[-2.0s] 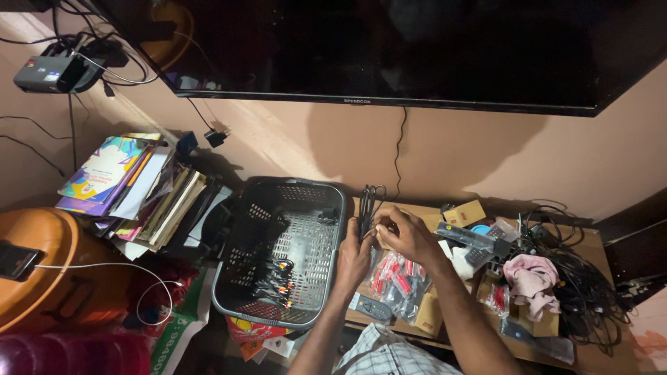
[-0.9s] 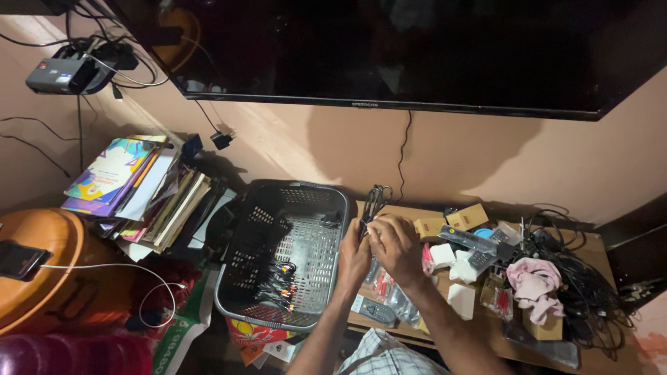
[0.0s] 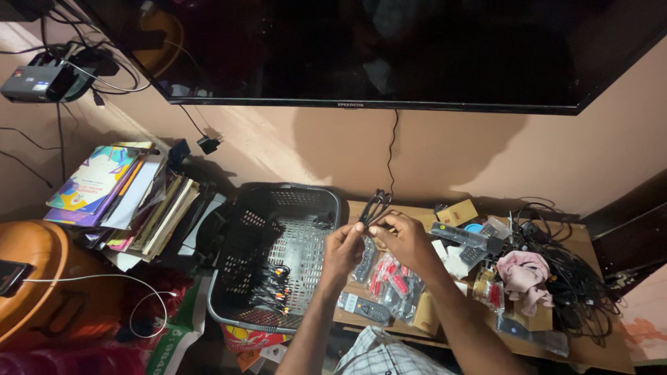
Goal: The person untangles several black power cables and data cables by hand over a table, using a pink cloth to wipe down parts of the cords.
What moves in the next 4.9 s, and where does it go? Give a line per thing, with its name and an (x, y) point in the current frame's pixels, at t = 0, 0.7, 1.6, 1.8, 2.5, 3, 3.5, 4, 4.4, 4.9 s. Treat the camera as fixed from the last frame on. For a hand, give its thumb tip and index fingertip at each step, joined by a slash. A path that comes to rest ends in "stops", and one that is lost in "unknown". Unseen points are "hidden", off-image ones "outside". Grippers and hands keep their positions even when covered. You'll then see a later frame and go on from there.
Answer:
bundled black cable: (370, 216) (358, 209) (354, 209) (356, 209) (359, 212) (364, 223) (357, 223) (361, 226) (363, 231) (366, 233)
left hand: (359, 226)/(365, 236) (347, 220)/(352, 239) (346, 224)/(357, 228) (349, 224)/(359, 222) (352, 226)/(362, 227) (361, 237)/(360, 227) (348, 233)/(359, 242) (361, 240)/(362, 232) (356, 241)/(354, 228) (360, 242)/(360, 232)
right hand: (374, 230)/(375, 225) (366, 232)/(361, 220) (355, 229)/(361, 224) (357, 229)/(362, 220) (360, 233)/(361, 229) (372, 232)/(369, 238) (363, 241)/(362, 229) (367, 242)/(372, 238) (377, 235)/(372, 237) (374, 228)/(369, 234)

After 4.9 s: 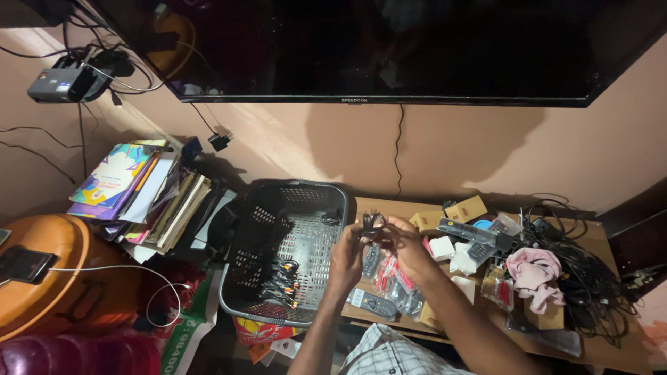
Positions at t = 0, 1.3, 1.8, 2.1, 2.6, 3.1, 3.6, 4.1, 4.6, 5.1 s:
bundled black cable: (372, 229) (362, 227) (366, 226) (361, 225) (362, 227) (358, 225) (364, 227) (360, 224) (360, 226) (355, 229)
left hand: (365, 238)/(365, 228) (358, 236)/(361, 228) (354, 238)/(357, 226) stops
right hand: (380, 224)/(375, 230) (373, 240)/(380, 222) (373, 236)/(368, 238) (376, 237)/(373, 226) (373, 233)/(367, 238) (366, 239)/(367, 229) (374, 238)/(367, 238) (366, 242)/(368, 233) (371, 237)/(364, 241) (366, 240)/(366, 230)

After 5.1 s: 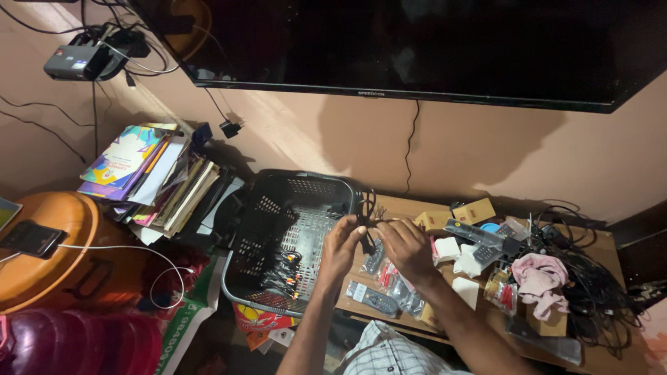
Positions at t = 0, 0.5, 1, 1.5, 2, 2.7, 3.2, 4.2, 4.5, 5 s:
bundled black cable: (366, 221) (359, 220) (355, 220) (344, 216) (328, 231) (304, 220) (303, 211) hidden hidden hidden
left hand: (363, 228)/(365, 221) (357, 224)/(360, 214) (353, 225)/(356, 217) (350, 225)/(351, 219) (340, 238)/(338, 235) (308, 225)/(308, 224) (308, 212)/(305, 208) (307, 193)/(304, 187) (343, 215)/(341, 208) (398, 215)/(395, 204)
right hand: (376, 232)/(378, 223) (376, 222)/(369, 231) (363, 228)/(366, 223) (359, 231)/(359, 222) (353, 246)/(342, 228) (319, 226)/(315, 217) (314, 209)/(309, 206) (325, 209)/(320, 195) (343, 218)/(341, 201) (410, 225)/(410, 207)

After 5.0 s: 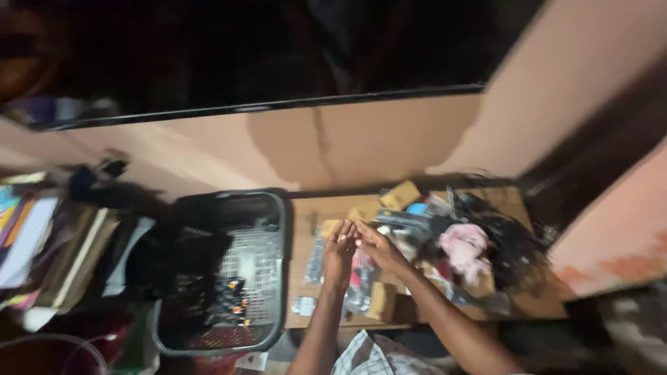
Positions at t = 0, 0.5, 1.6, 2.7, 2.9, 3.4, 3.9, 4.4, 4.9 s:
long black cable: hidden hidden (554, 259) outside outside outside outside outside outside
left hand: (344, 234)/(341, 220) (468, 267)/(465, 246) (495, 277)/(494, 264) (528, 272)/(522, 250) (554, 270)/(549, 235) (536, 245)/(536, 239) (545, 244)/(546, 235) (528, 230)/(528, 223) (510, 233)/(519, 231)
right hand: (359, 242)/(357, 221) (478, 266)/(473, 246) (546, 270)/(550, 262) outside outside outside outside outside outside

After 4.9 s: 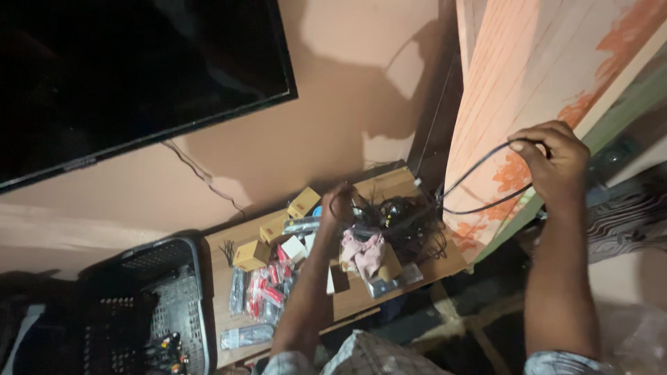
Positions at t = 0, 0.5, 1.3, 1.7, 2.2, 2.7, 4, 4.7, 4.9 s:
long black cable: (448, 191) (432, 206) (388, 234) (350, 215) (354, 216) (360, 184) (331, 169) (227, 253) (130, 340)
left hand: (353, 201)/(358, 196) (343, 195)/(350, 192) (321, 193)/(325, 188) (333, 193)/(334, 186) (346, 222)/(345, 214) (334, 237)/(338, 232) (257, 191)/(261, 187) outside outside
right hand: (510, 148)/(514, 144) (482, 160)/(483, 153) (431, 192)/(428, 189) (351, 196)/(349, 187) (350, 191)/(346, 189) (372, 169)/(364, 167) (392, 180)/(375, 171) (408, 201)/(398, 200) (377, 271)/(373, 271)

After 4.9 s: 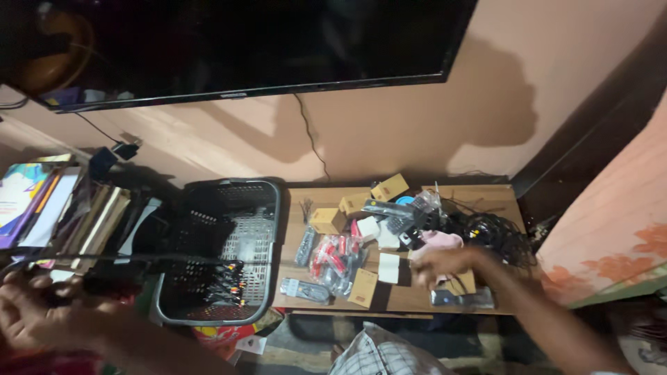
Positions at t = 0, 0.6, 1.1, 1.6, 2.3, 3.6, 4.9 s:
long black cable: (198, 260) (296, 179) (317, 144) (286, 205) (307, 199) (256, 263) (299, 271)
pink cloth: (436, 247) (436, 247) (436, 247) (419, 253) (435, 220) (251, 258) (260, 240)
left hand: outside/(13, 271) (64, 216)/(70, 215) (141, 220)/(140, 212) (211, 227)/(213, 216) (248, 250)/(250, 226) (260, 268)/(253, 245) (274, 233)/(271, 217)
right hand: (421, 279)/(416, 277) (465, 238)/(452, 251) (429, 156)/(424, 149) (435, 233)/(436, 233) (463, 217)/(462, 216) (289, 260)/(266, 242) (298, 241)/(281, 215)

